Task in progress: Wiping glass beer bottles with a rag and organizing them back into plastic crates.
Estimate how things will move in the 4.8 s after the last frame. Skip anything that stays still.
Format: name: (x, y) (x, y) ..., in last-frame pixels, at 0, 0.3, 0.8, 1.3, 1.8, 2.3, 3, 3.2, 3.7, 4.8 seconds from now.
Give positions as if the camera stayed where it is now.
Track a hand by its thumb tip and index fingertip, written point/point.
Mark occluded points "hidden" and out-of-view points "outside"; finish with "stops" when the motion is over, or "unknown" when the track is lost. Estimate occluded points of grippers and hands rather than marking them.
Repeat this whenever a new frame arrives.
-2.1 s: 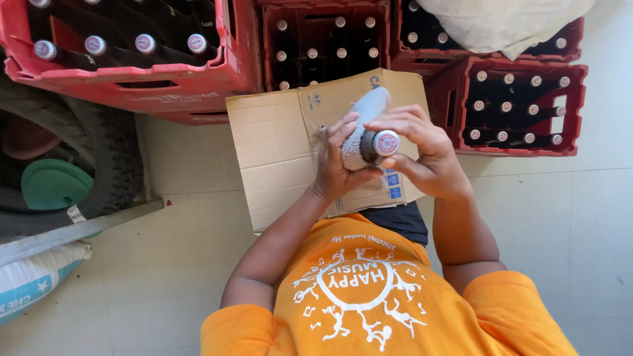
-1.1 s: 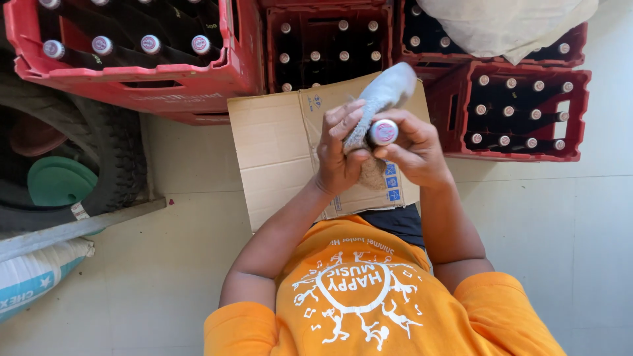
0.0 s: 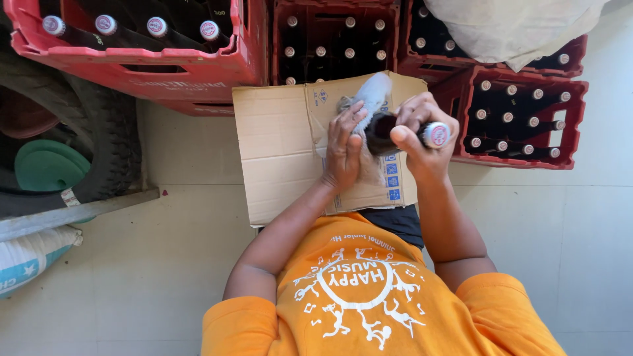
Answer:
light grey cleaning rag: (364, 109) (350, 122) (394, 108) (363, 116) (386, 118) (356, 130) (393, 118) (379, 135) (382, 135) (313, 150)
brown glass beer bottle: (391, 134) (380, 135) (401, 136) (387, 138) (399, 143) (388, 141) (416, 148) (397, 157) (397, 163) (393, 153)
left hand: (356, 140)/(368, 110) (342, 125)/(346, 122) (386, 140)/(394, 113) (347, 120)/(359, 110) (389, 152)/(393, 126) (362, 109)/(375, 109) (400, 159)/(404, 116) (380, 126)/(394, 120) (371, 148)/(385, 132) (307, 119)/(316, 125)
right hand: (393, 132)/(408, 137) (381, 134)/(399, 143) (411, 142)/(406, 133) (403, 146)/(417, 148) (412, 146)/(411, 144) (412, 148)/(438, 124) (416, 122)/(436, 129) (407, 154)/(426, 147) (384, 147)/(404, 150) (485, 198)/(476, 188)

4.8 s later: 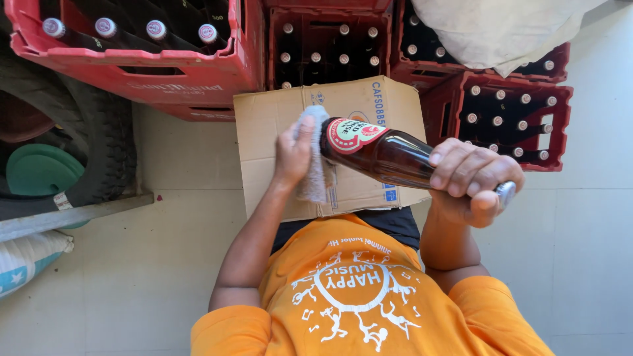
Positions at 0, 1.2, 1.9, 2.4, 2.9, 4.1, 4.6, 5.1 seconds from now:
light grey cleaning rag: (314, 153) (329, 146) (303, 171) (320, 165) (323, 150) (314, 131) (295, 122) (338, 130)
brown glass beer bottle: (394, 156) (356, 162) (349, 162) (359, 156) (348, 156) (360, 132) (348, 134) (362, 136)
left hand: (309, 122)/(317, 128) (343, 167)/(351, 146) (315, 130)/(326, 137) (353, 132)/(363, 129) (314, 163)/(320, 131) (341, 128)/(340, 113) (283, 110)/(290, 119) (343, 126)/(347, 112)
right hand: (486, 201)/(476, 191) (456, 170)/(399, 163) (455, 168)/(397, 169) (451, 146)/(383, 142) (408, 163)/(380, 156) (425, 104)/(410, 122) (433, 101)/(417, 121) (452, 117)/(416, 129)

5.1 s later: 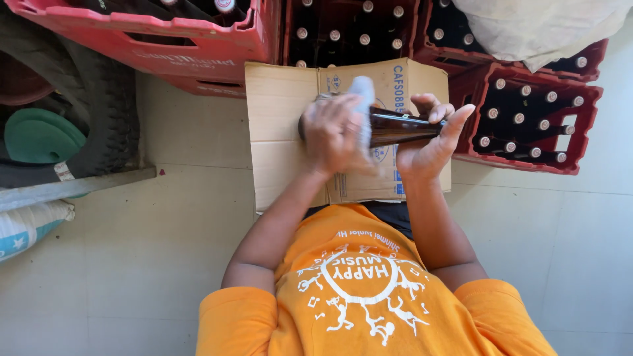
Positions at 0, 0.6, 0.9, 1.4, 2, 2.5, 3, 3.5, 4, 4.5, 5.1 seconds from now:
light grey cleaning rag: (354, 119) (333, 117) (359, 120) (313, 142) (349, 134) (319, 158) (354, 145) (328, 153) (296, 137) (345, 149) (321, 163)
brown glass beer bottle: (379, 127) (370, 132) (371, 133) (362, 137) (347, 146) (361, 141) (366, 159) (383, 154) (388, 132) (402, 151) (415, 164)
left hand: (359, 115)/(364, 101) (347, 130)/(355, 114) (385, 129)/(392, 117) (311, 109)/(316, 112) (394, 143)/(397, 126) (319, 123)/(328, 118) (364, 156)/(367, 131) (323, 102)/(348, 100) (277, 109)/(286, 108) (353, 120)/(361, 107) (294, 118)/(321, 129)
right hand: (476, 113)/(436, 123) (460, 118)/(428, 123) (447, 123)/(418, 131) (465, 135)/(422, 135) (395, 150)/(404, 143) (407, 127)/(417, 124) (423, 177)/(414, 172) (471, 215)/(459, 191) (516, 155)/(487, 156) (534, 182)/(503, 179) (612, 155)/(569, 167)

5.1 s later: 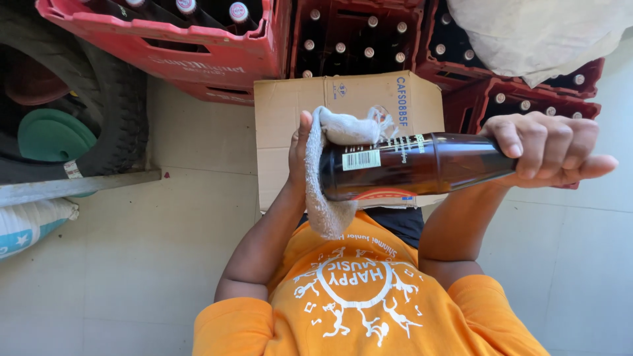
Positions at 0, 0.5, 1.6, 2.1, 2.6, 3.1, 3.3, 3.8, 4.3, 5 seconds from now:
light grey cleaning rag: (326, 163) (389, 116) (331, 151) (333, 150) (330, 150) (330, 150) (330, 150) (332, 147) (337, 146) (412, 83)
brown glass beer bottle: (420, 165) (399, 144) outside (343, 27) (340, 40) (340, 30) stops
brown glass beer bottle: (368, 31) (368, 31) (368, 31) (368, 31) (368, 31) (367, 44) (367, 43) (367, 35) outside (443, 113)
left hand: (301, 118)/(327, 129) (417, 165)/(415, 120) (318, 145)/(308, 128) (318, 144)/(309, 127) (315, 145)/(306, 127) (314, 143)/(307, 125) (314, 143)/(307, 125) (316, 135)/(310, 121) (323, 129)/(316, 114) (409, 128)/(421, 89)
right hand: (615, 160)/(572, 171) (469, 167)/(463, 170) outside (342, 47)/(346, 28) (345, 57)/(344, 44) (362, 70)/(376, 62) (363, 66)/(374, 51) (361, 51)/(369, 41) outside (400, 133)/(418, 110)

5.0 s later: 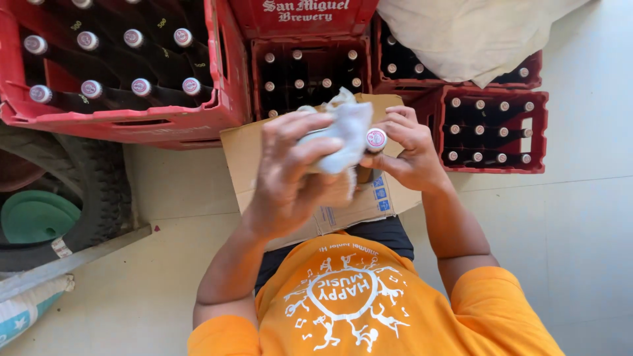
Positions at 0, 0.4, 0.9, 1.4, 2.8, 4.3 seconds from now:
light grey cleaning rag: (336, 138) (382, 177) (344, 168) (377, 146) (359, 181) (355, 171)
brown glass beer bottle: (367, 158) (397, 168) (379, 171) (397, 171) (377, 199) (386, 173)
left hand: (343, 175)/(344, 142) (407, 147)/(402, 133) (344, 145)/(348, 139) (367, 175)/(371, 143) (363, 166)/(378, 166) (358, 155)/(364, 145)
right hand: (354, 161)/(366, 137) (365, 164)/(374, 150) (374, 178)/(385, 149) (384, 185)/(389, 146) (389, 234)/(395, 198) (504, 161)/(446, 147)

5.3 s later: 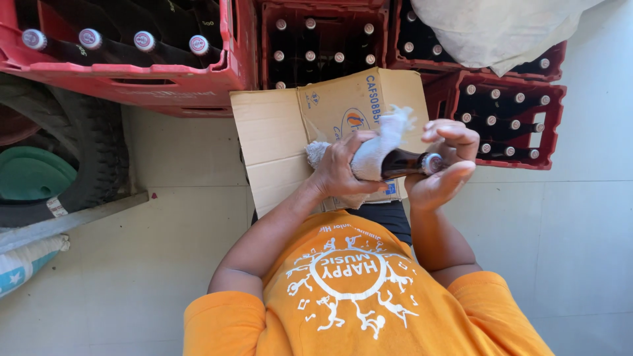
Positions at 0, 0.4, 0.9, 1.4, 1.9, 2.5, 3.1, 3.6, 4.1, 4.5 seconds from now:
light grey cleaning rag: (368, 156) (349, 153) (386, 151) (329, 125) (318, 138) (370, 121) (330, 117) (326, 128) (362, 124) (331, 130)
brown glass beer bottle: (394, 163) (393, 153) (403, 162) (427, 134) (418, 160) (419, 142) (431, 120) (409, 141) (415, 140) (402, 145)
left hand: (387, 188)/(378, 141) (368, 183)/(351, 138) (398, 204)/(394, 140) (315, 99)/(348, 81) (327, 89)/(363, 106) (383, 143)/(368, 111) (327, 122)/(334, 106) (325, 80)/(337, 96) (374, 123)/(366, 111) (343, 121)/(342, 111)
right hand: (473, 172)/(441, 133) (457, 129)/(443, 134) (443, 168)/(433, 167) (614, 138)/(559, 145) (593, 156)/(540, 154) (524, 181)/(492, 165) (565, 102)/(544, 93) (555, 138)/(496, 141) (478, 123)/(460, 132) (451, 130)/(444, 140)

